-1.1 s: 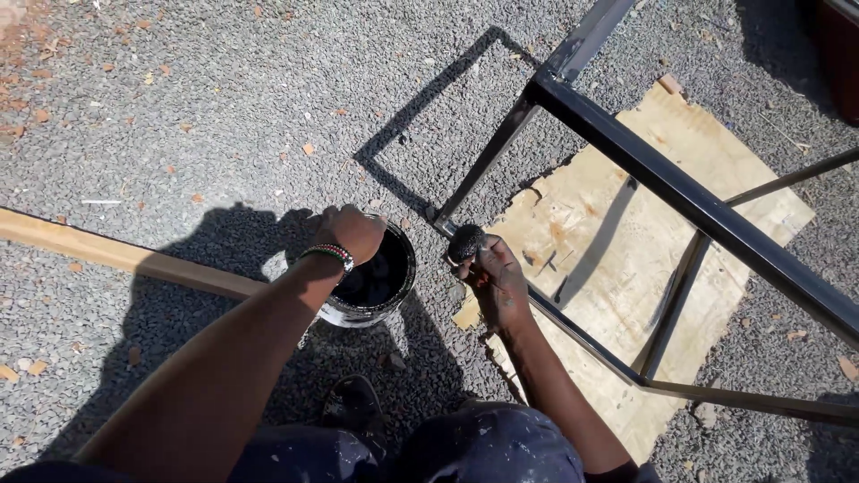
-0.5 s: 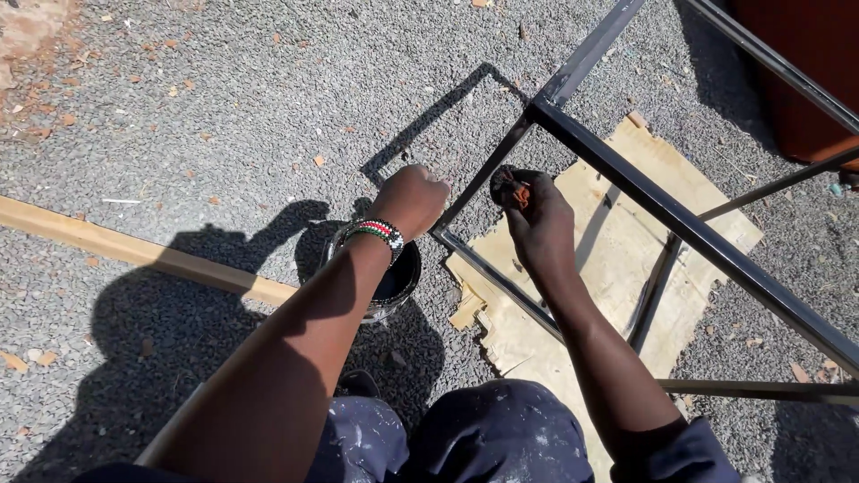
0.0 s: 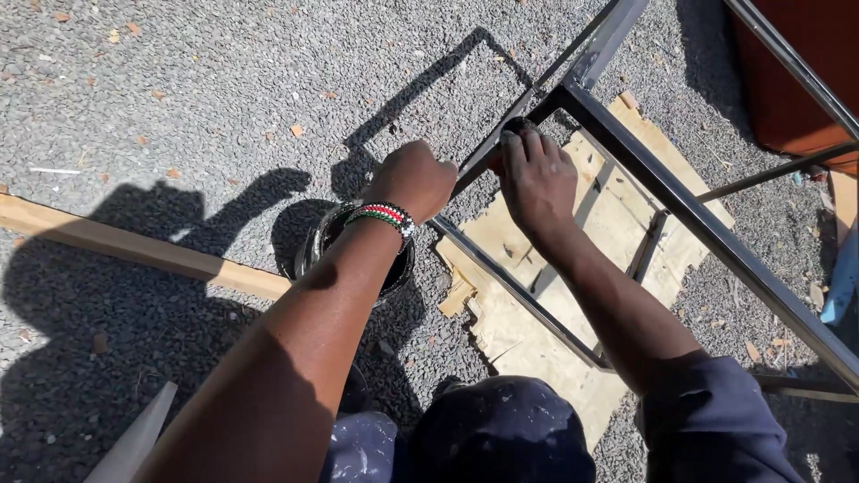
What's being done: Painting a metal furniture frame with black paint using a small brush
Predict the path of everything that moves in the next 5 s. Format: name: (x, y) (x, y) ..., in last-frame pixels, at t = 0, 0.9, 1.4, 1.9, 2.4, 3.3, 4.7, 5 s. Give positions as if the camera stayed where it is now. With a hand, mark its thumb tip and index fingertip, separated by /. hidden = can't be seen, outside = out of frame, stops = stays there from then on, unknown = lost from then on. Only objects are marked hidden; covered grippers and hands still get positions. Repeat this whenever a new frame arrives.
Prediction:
small paint-soaked brush with orange end: (511, 138) (553, 151) (552, 139) (435, 221) (431, 221) (569, 157) (524, 76) (480, 136)
left hand: (446, 170)/(431, 171) (479, 192)/(455, 187) (479, 207)/(459, 207) (460, 234)/(447, 236) (463, 236)/(453, 240) (449, 183)/(441, 195) (418, 199)/(421, 213) (394, 191)/(397, 207)
right hand: (501, 160)/(510, 142) (548, 154)/(557, 151) (545, 133)/(547, 143) (436, 220)/(436, 215) (430, 228)/(426, 237) (562, 155)/(582, 137) (547, 71)/(517, 72) (478, 132)/(484, 132)

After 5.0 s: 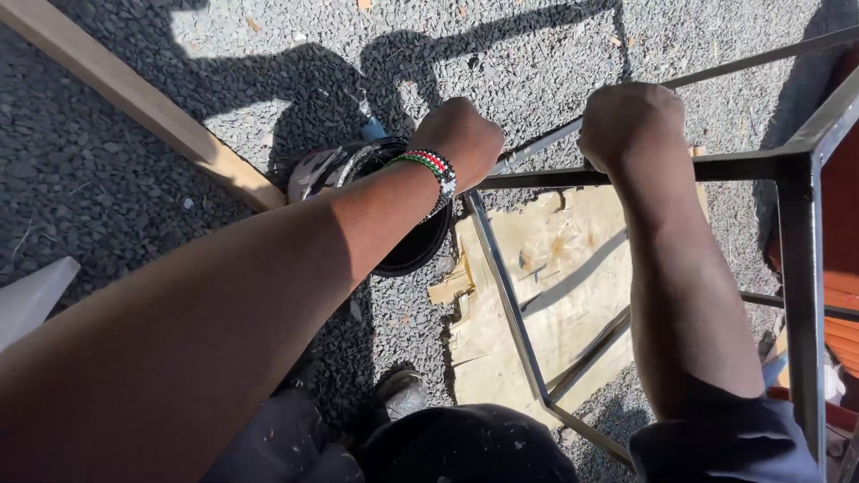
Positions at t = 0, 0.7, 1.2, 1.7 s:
small paint-soaked brush with orange end: (636, 156) (480, 192) (485, 188) (514, 292)
left hand: (467, 149)/(462, 169) (478, 132)/(460, 142) (443, 210)/(437, 192) (476, 291)/(462, 297)
right hand: (609, 137)/(609, 138) (488, 191)/(482, 192) (489, 220)/(494, 214) (527, 311)/(525, 310)

